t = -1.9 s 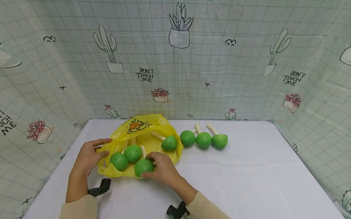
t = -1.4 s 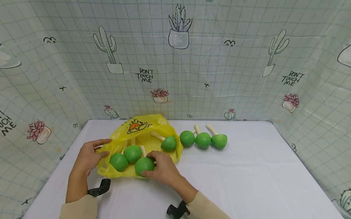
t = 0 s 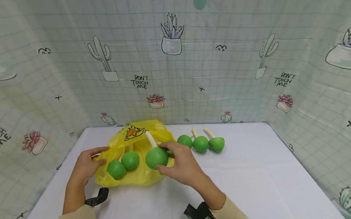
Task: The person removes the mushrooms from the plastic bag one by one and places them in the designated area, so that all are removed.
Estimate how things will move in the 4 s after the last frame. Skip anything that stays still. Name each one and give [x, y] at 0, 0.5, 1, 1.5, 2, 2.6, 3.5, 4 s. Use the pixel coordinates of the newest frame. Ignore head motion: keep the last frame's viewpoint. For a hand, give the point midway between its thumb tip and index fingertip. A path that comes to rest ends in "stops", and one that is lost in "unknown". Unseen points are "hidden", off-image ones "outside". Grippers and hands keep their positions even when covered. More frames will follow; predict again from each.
green toy mushroom: [156, 156] [188, 134] [207, 128] [226, 125] [231, 132] [233, 136] [231, 140] [231, 140]
right hand: [160, 155] [192, 133] [211, 127] [229, 123] [235, 130] [237, 134] [234, 136] [238, 131]

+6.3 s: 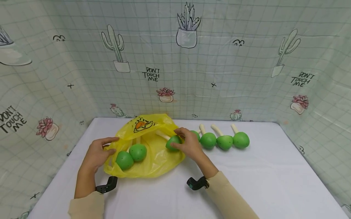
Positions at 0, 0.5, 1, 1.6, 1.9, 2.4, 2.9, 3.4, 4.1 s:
green toy mushroom: [173, 142] [173, 142] [172, 141] [171, 141] [170, 141] [174, 143] [188, 142] [202, 137] [209, 138]
right hand: [174, 137] [173, 138] [174, 140] [172, 140] [172, 140] [176, 141] [189, 140] [203, 136] [210, 136]

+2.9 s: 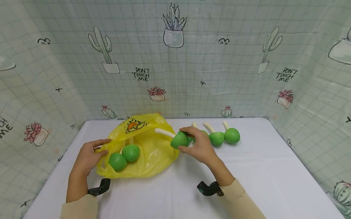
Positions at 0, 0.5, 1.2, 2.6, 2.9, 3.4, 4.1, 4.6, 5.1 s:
green toy mushroom: [179, 140] [192, 135] [199, 135] [196, 146] [195, 149] [195, 150] [192, 152] stops
right hand: [180, 138] [194, 133] [201, 133] [198, 148] [196, 150] [196, 152] [189, 142] [159, 142] [138, 146]

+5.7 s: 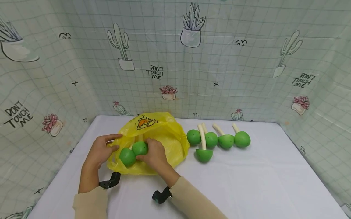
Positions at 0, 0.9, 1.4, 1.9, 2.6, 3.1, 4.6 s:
green toy mushroom: [140, 148] [142, 148] [145, 147] [151, 146] [161, 145] [167, 145] [213, 142]
right hand: [143, 148] [145, 147] [148, 146] [155, 146] [165, 146] [171, 145] [218, 143]

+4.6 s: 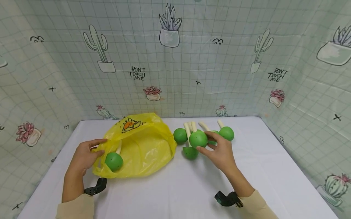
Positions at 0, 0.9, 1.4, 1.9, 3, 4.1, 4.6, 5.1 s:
green toy mushroom: [198, 139] [209, 144] [209, 147] [208, 152] stops
right hand: [202, 139] [212, 145] [213, 148] [214, 150] [213, 148] [150, 142] [124, 152] [117, 156]

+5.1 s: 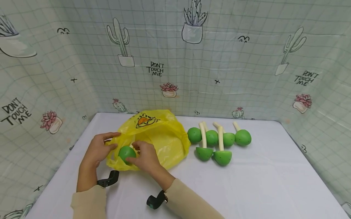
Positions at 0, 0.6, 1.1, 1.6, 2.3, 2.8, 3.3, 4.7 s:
green toy mushroom: [127, 154] [127, 153] [127, 153] [127, 153] [139, 149] [152, 146] [166, 146] [239, 141]
right hand: [131, 151] [129, 153] [128, 153] [129, 152] [141, 148] [154, 146] [169, 146] [244, 143]

